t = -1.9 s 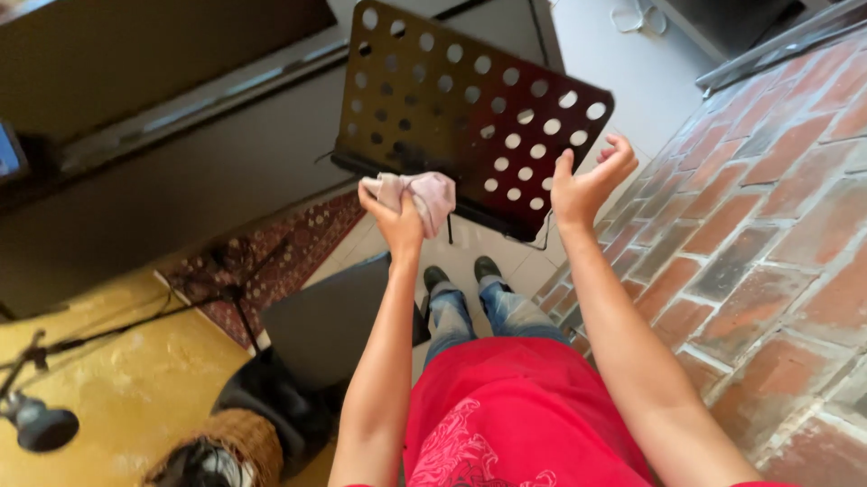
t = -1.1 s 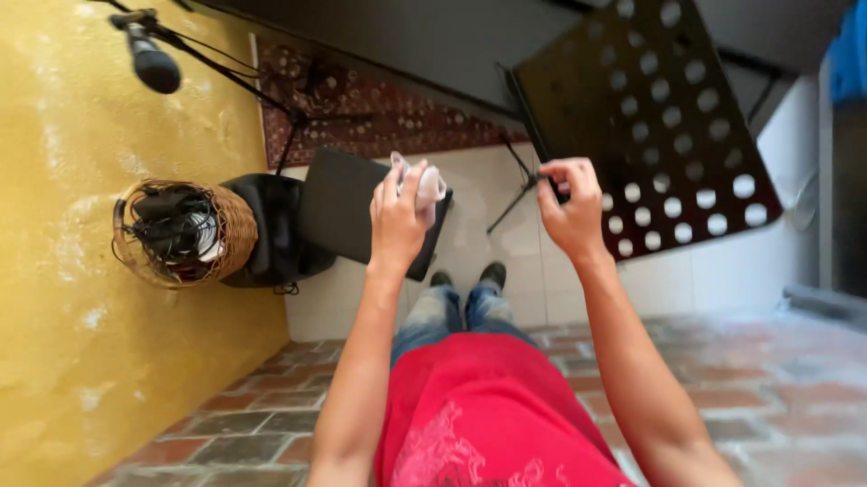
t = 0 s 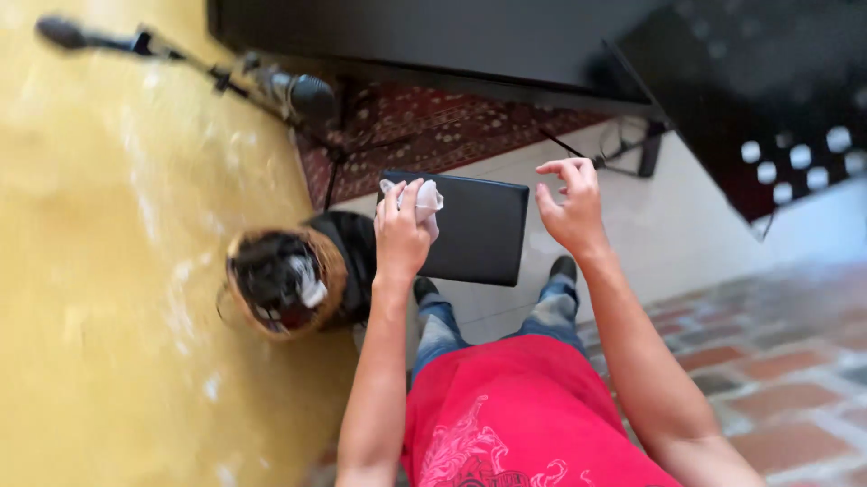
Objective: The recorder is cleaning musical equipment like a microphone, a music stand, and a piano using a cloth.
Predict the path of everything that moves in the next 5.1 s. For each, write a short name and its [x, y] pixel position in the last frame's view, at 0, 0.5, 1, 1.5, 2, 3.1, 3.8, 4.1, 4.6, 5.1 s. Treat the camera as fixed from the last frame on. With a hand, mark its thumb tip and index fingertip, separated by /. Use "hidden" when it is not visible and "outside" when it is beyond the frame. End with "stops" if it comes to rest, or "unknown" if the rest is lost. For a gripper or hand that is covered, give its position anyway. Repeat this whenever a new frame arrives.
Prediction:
pale pink cloth: [424, 202] [397, 225] [395, 246] [395, 270] [387, 272] [616, 177] [638, 197] [643, 209] [642, 209] [636, 197]
black perforated music stand: [759, 101] [759, 101] [759, 101] [759, 101] [759, 101] [759, 101] [729, 87] [738, 108] [729, 111] [738, 111]
left hand: [426, 213]/[420, 181] [396, 230]/[393, 199] [394, 252]/[397, 219] [393, 267]/[405, 241] [386, 269]/[400, 257] [634, 126]/[616, 143] [662, 144]/[641, 153] [663, 162]/[646, 169] [665, 165]/[653, 170] [662, 155]/[649, 158]
right hand: [541, 189]/[544, 172] [501, 237]/[504, 222] [452, 278]/[472, 253] [443, 324]/[462, 310] [445, 331]/[464, 318] [700, 239]/[725, 231] [742, 199]/[807, 190] [741, 224]/[810, 218] [745, 225]/[807, 221] [761, 228]/[820, 224]

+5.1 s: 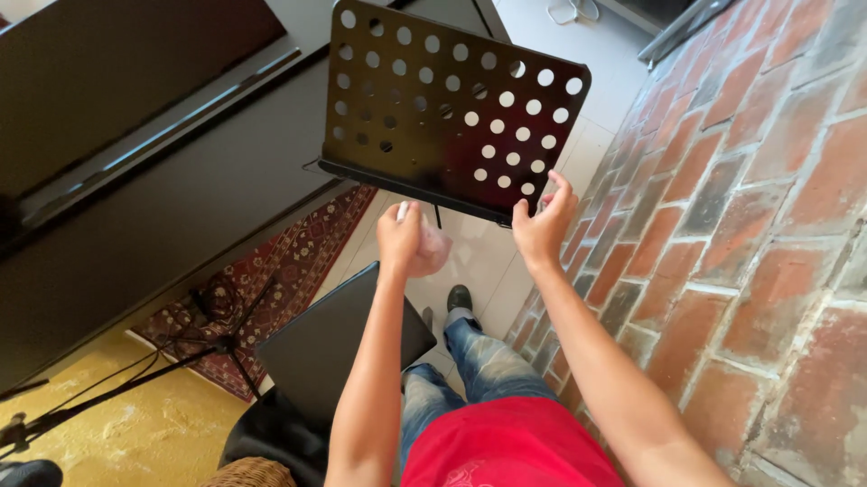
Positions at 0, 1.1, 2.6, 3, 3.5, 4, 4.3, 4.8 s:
pale pink cloth: [428, 245] [200, 413] outside outside outside outside [124, 468] [243, 384]
left hand: [414, 204]/[413, 207] [149, 403]/[161, 382] outside outside outside [8, 469]/outside [138, 425]/[147, 404] [233, 380]/[233, 342]
right hand: [524, 203]/[555, 173] [196, 433]/[179, 403] outside/[12, 454] outside/[1, 469] outside/[22, 454] outside/[27, 450] [78, 460]/[80, 415] [250, 355]/[245, 346]

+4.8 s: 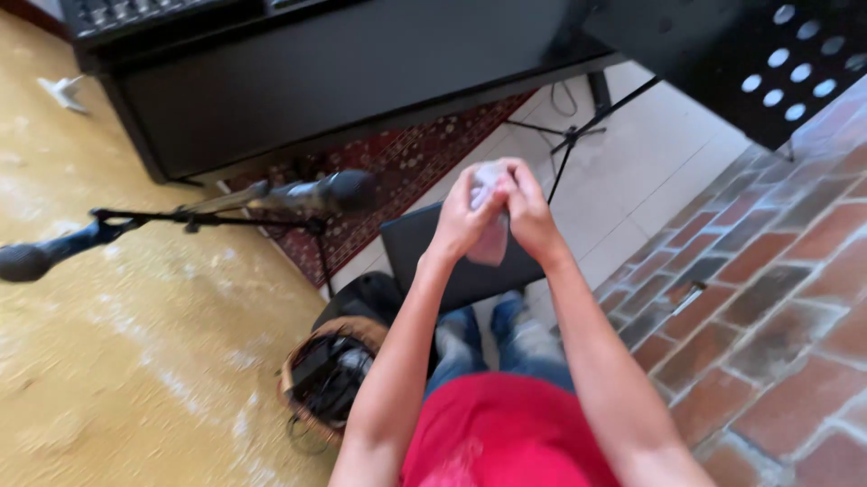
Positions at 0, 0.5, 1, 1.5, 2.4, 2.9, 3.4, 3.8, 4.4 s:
pale pink cloth: [488, 206] [460, 226] [436, 233] [418, 238] [473, 230] [519, 220] [483, 250] [474, 281] [592, 197]
black padded piano bench: [461, 257] [461, 257] [463, 246] [463, 243] [487, 253] stops
left hand: [503, 190]/[488, 163] [452, 201]/[446, 197] [413, 218]/[405, 221] [396, 235]/[377, 244] [471, 225]/[454, 212] [515, 235]/[507, 205] [481, 259]/[459, 233] [468, 283]/[454, 251] [607, 212]/[605, 169]
right hand: [504, 179]/[499, 170] [518, 189]/[522, 168] [512, 205]/[520, 188] [510, 216]/[537, 197] [549, 227]/[561, 203] [558, 247]/[560, 204] [515, 261]/[515, 246] [504, 282]/[503, 270] [608, 204]/[607, 191]

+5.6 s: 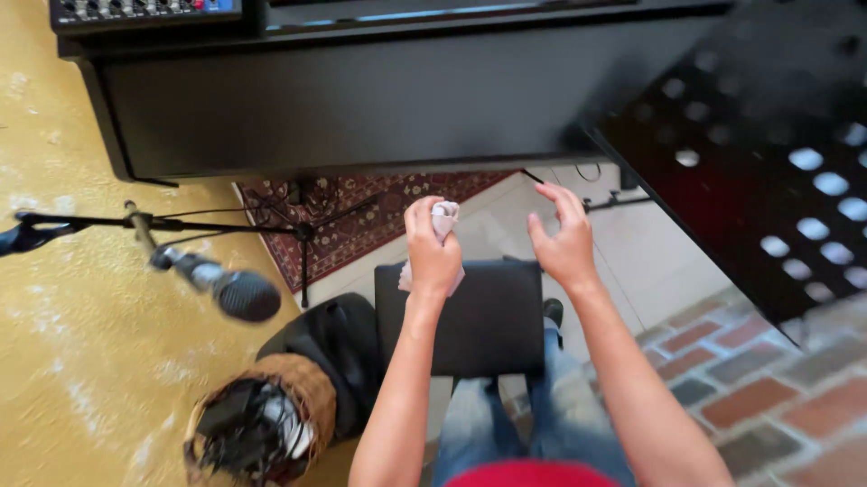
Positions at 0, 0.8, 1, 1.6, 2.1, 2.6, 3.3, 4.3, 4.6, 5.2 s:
pale pink cloth: [440, 237] [406, 192] [406, 185] [447, 184] [450, 186] [447, 187] [448, 172] [445, 147] [452, 146] [453, 127]
black piano key cover: [420, 101] [437, 103] [435, 101] [431, 101] [430, 100] [431, 99] [428, 91] [433, 71] [434, 65] [425, 51]
left hand: [443, 228]/[440, 200] [431, 185]/[437, 139] [429, 182]/[438, 136] [414, 172]/[395, 164] [420, 166]/[409, 157] [414, 161]/[407, 154] [413, 145]/[404, 142] [410, 112]/[400, 114] [423, 104]/[400, 105] [427, 85]/[403, 77]
right hand: [532, 217]/[538, 186] [499, 163]/[503, 128] [503, 159]/[503, 128] [509, 159]/[519, 133] [520, 149]/[527, 150] [520, 148]/[524, 149] [525, 132]/[529, 138] [523, 97]/[534, 104] [523, 86]/[536, 93] [531, 68]/[537, 75]

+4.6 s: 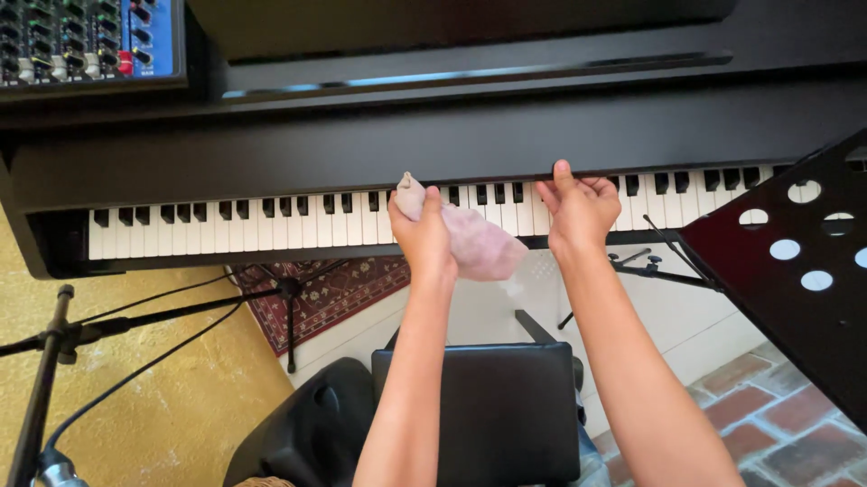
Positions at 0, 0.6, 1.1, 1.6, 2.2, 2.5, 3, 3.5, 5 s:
pale pink cloth: [470, 237] [472, 217] [476, 208] [477, 202] [488, 188] [493, 193] [542, 281] outside outside
black piano key cover: [447, 143] [437, 132] [439, 124] [438, 117] [441, 103] [650, 108] stops
left hand: [432, 188]/[400, 184] [438, 167]/[404, 152] [450, 153]/[403, 124] [454, 145]/[406, 118] [467, 133]/[425, 108] [475, 142]/[442, 115] [524, 254]/[512, 230] outside outside
right hand: [562, 164]/[578, 171] [572, 141]/[578, 149] [573, 116]/[577, 129] [574, 107]/[571, 113] [571, 102]/[570, 98] [560, 129]/[563, 118] [594, 271]/[558, 261] outside/[810, 454] outside

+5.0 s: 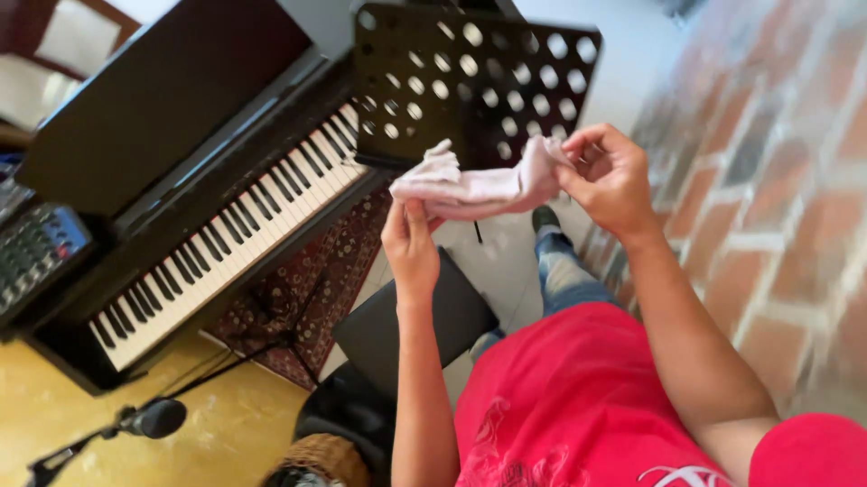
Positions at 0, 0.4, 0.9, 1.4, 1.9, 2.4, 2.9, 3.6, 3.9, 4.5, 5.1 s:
pale pink cloth: [481, 184] [488, 62] [498, 70] [475, 81] [493, 25] outside outside outside outside outside outside
left hand: [409, 203]/[421, 186] [436, 115]/[443, 101] [494, 60]/[475, 74] [452, 81]/[439, 79] [494, 36]/[475, 35] outside outside outside outside outside outside
right hand: [557, 168]/[571, 151] [555, 4]/outside [526, 81]/[519, 62] [508, 91]/[493, 82] [513, 31]/[494, 30] outside outside outside outside outside outside

